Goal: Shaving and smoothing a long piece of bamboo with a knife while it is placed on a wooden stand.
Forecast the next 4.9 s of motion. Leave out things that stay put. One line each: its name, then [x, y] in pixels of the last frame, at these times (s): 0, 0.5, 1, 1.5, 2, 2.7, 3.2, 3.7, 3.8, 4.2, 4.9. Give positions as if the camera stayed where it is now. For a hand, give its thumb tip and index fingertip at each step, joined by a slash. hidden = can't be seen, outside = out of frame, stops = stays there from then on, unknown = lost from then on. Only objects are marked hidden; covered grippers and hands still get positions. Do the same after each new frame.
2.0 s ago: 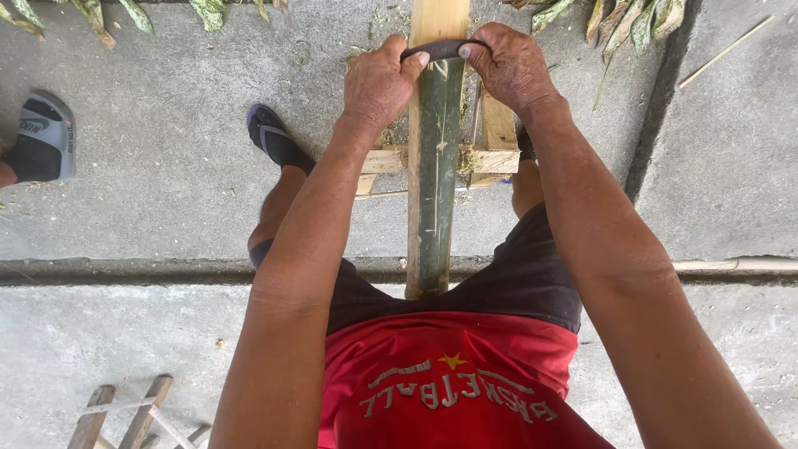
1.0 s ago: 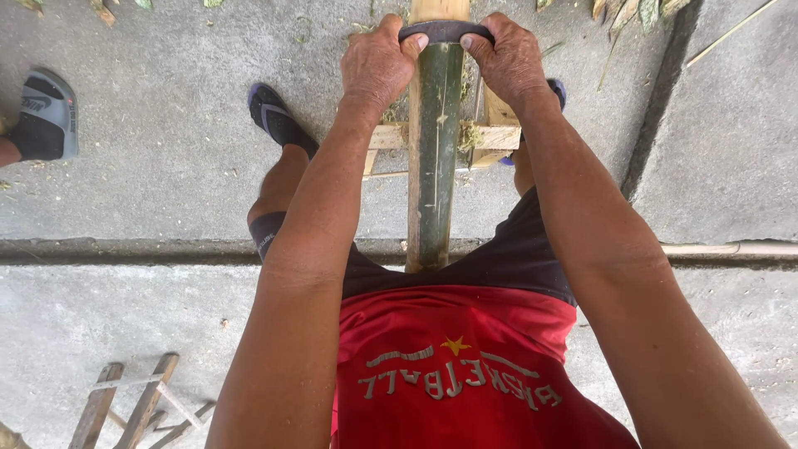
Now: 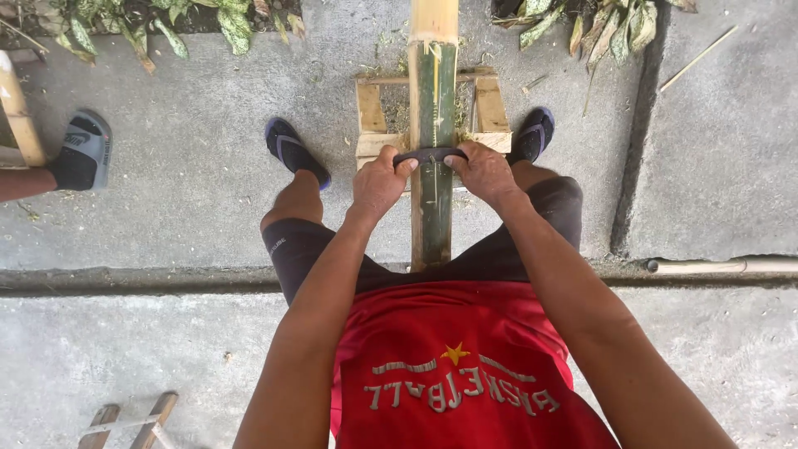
curved dark knife: [429, 155] [437, 47] [427, 92] [425, 120] [426, 83] [423, 115] [432, 43] [422, 107] [422, 131] [424, 75] [426, 94]
left hand: [414, 161]/[397, 161] [420, 55]/[409, 65] [412, 97]/[400, 104] [407, 133]/[396, 137] [410, 89]/[394, 96] [404, 122]/[388, 128] [413, 55]/[394, 61] [406, 110]/[394, 121] [404, 137]/[392, 147] [405, 84]/[391, 94] [410, 106]/[399, 114]
right hand: [447, 158]/[462, 159] [462, 54]/[472, 54] [448, 94]/[461, 98] [446, 127]/[455, 126] [444, 81]/[463, 75] [443, 118]/[463, 108] [452, 53]/[470, 52] [447, 111]/[467, 113] [445, 136]/[467, 136] [449, 77]/[465, 74] [446, 97]/[461, 96]

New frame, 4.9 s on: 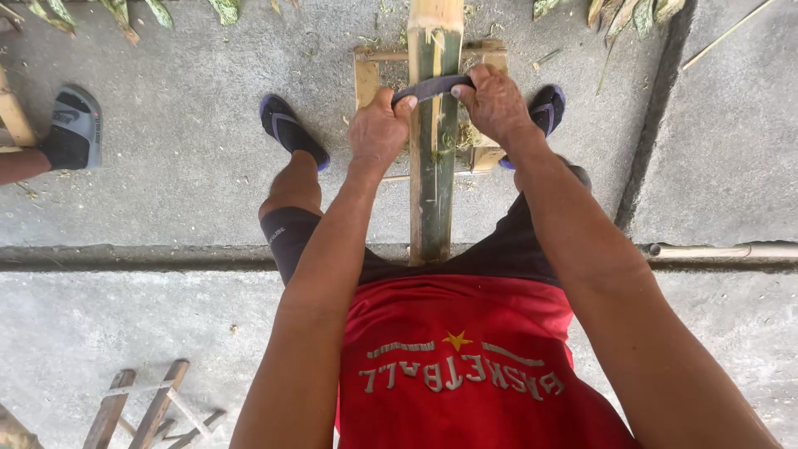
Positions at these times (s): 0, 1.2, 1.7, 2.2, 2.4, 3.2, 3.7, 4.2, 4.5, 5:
curved dark knife: [430, 87] [432, 111] [433, 163] [428, 227] [422, 209] [421, 127] [421, 171] [425, 194] [427, 77] [428, 86]
left hand: [413, 102]/[401, 109] [413, 118]/[396, 124] [416, 173]/[399, 173] [414, 234]/[399, 235] [406, 213]/[390, 216] [404, 134]/[392, 136] [405, 177]/[390, 177] [406, 199]/[393, 199] [407, 88]/[392, 96] [408, 95]/[391, 102]
right hand: [452, 91]/[468, 87] [457, 121]/[471, 120] [454, 168]/[468, 158] [452, 227]/[466, 225] [443, 211]/[463, 208] [446, 130]/[467, 127] [444, 174]/[464, 171] [448, 198]/[464, 199] [448, 88]/[469, 89] [451, 90]/[470, 86]

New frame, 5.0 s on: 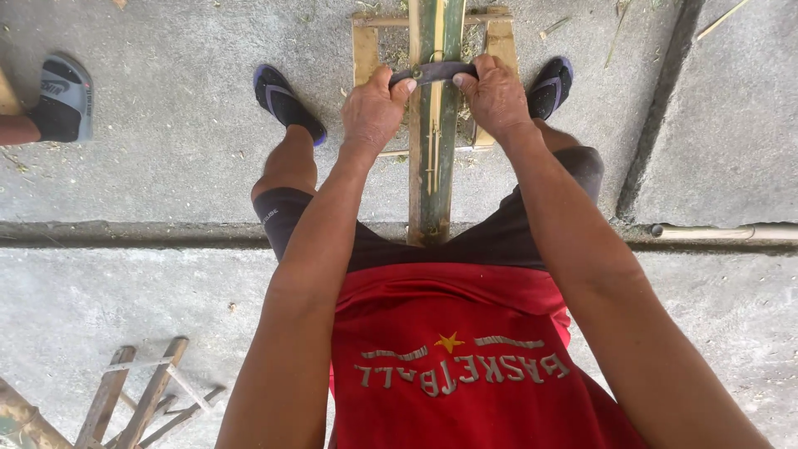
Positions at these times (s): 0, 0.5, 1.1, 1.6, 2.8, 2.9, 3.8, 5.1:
curved dark knife: [431, 72] [429, 66] [430, 155] [433, 110] [428, 180] [428, 189] [425, 115] [430, 93]
left hand: [411, 83]/[393, 90] [408, 77]/[396, 87] [413, 164]/[395, 168] [412, 127]/[395, 129] [408, 186]/[393, 188] [407, 188]/[394, 191] [401, 131]/[393, 129] [410, 105]/[392, 108]
right hand: [456, 77]/[476, 73] [454, 72]/[474, 72] [455, 161]/[471, 159] [458, 123]/[480, 122] [454, 179]/[474, 175] [450, 191]/[468, 182] [448, 119]/[470, 116] [454, 95]/[474, 85]

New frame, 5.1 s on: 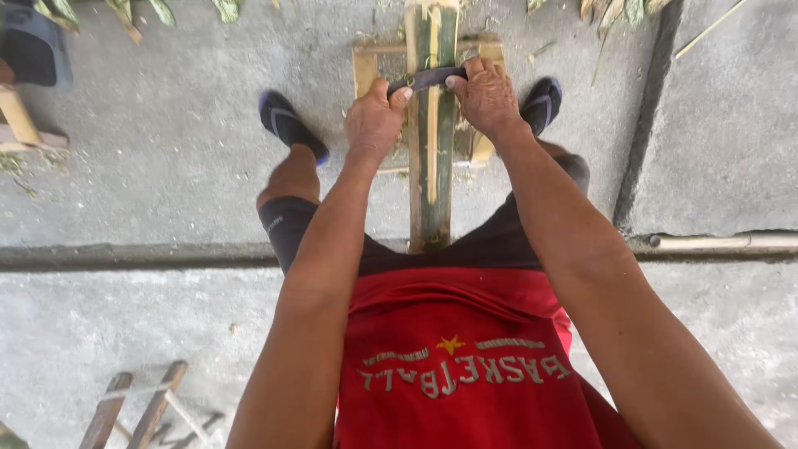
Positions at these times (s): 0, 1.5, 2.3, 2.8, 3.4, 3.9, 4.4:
curved dark knife: [426, 77] [430, 176] [425, 172] [421, 167] [425, 189] [310, 146] [315, 155]
left hand: [408, 88]/[390, 93] [412, 181]/[397, 182] [407, 179]/[398, 180] [401, 174]/[390, 179] [408, 193]/[394, 184] [323, 181]/[325, 189] [331, 198]/[330, 199]
right hand: [449, 79]/[469, 70] [452, 169]/[468, 165] [450, 174]/[466, 170] [447, 172]/[467, 171] [447, 202]/[464, 197] [426, 228]/[430, 189] [424, 214]/[427, 171]

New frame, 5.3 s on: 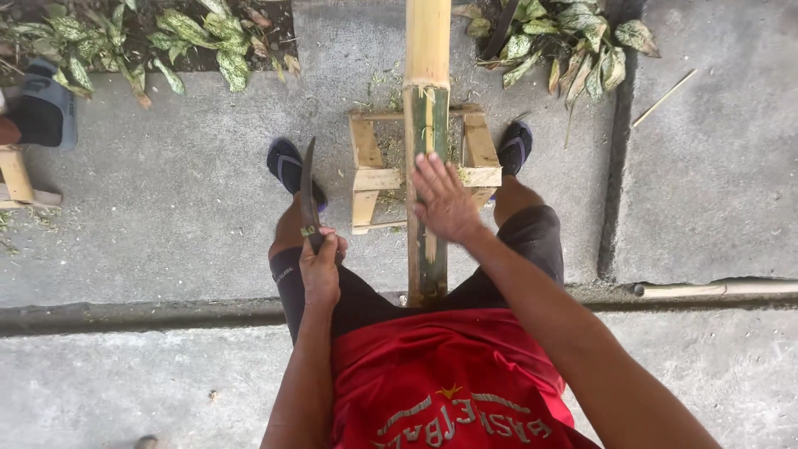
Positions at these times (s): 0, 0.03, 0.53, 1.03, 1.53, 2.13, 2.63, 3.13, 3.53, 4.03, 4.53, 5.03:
curved dark knife: [308, 200] [311, 201] [420, 157] [420, 153] [424, 129] [425, 139] [423, 117] [421, 138] [419, 123] [417, 129] [413, 99] [408, 94]
left hand: [332, 236]/[334, 233] [333, 234]/[336, 232] [381, 167]/[389, 161] [393, 146]/[394, 149] [394, 126]/[396, 129] [396, 128]/[394, 136] [399, 101]/[396, 114] [390, 134]/[394, 133] [394, 113]/[400, 118] [387, 126]/[391, 112] [371, 99]/[372, 103] [373, 101]/[372, 100]
right hand: [410, 200]/[416, 164] [410, 192]/[416, 156] [453, 131]/[446, 144] [468, 126]/[460, 132] [472, 107]/[465, 119] [478, 112]/[464, 119] [475, 95]/[462, 102] [475, 118]/[472, 123] [477, 100]/[471, 107] [473, 117]/[468, 115] [398, 190]/[452, 161] [399, 192]/[450, 163]

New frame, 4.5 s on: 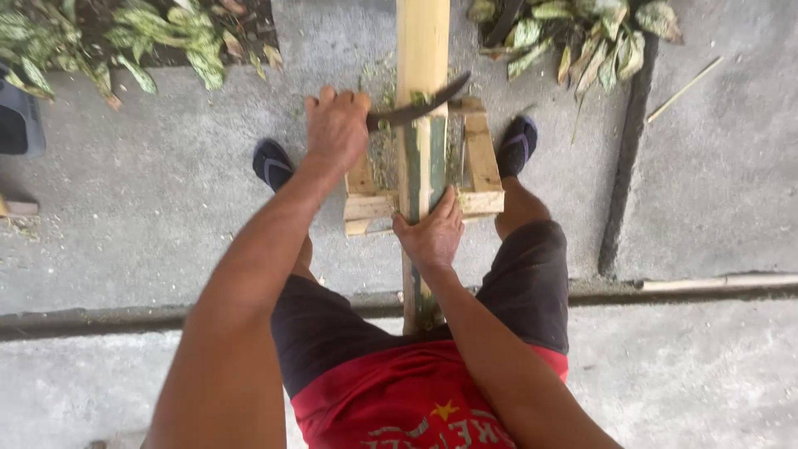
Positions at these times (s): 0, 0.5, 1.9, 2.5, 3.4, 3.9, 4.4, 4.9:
curved dark knife: [411, 112] [407, 104] [424, 155] [423, 134] [423, 151] [424, 141] [430, 133] [435, 140]
left hand: [362, 113]/[364, 117] [365, 113]/[364, 112] [393, 152]/[395, 145] [382, 126]/[388, 131] [397, 148]/[391, 149] [397, 134]/[399, 132] [405, 131]/[398, 135] [402, 145]/[397, 150]
right hand: [395, 215]/[455, 182] [395, 216]/[453, 183] [476, 128]/[466, 141] [477, 114]/[466, 133] [481, 117]/[470, 132] [487, 124]/[489, 128] [488, 109]/[481, 118] [483, 111]/[475, 122]

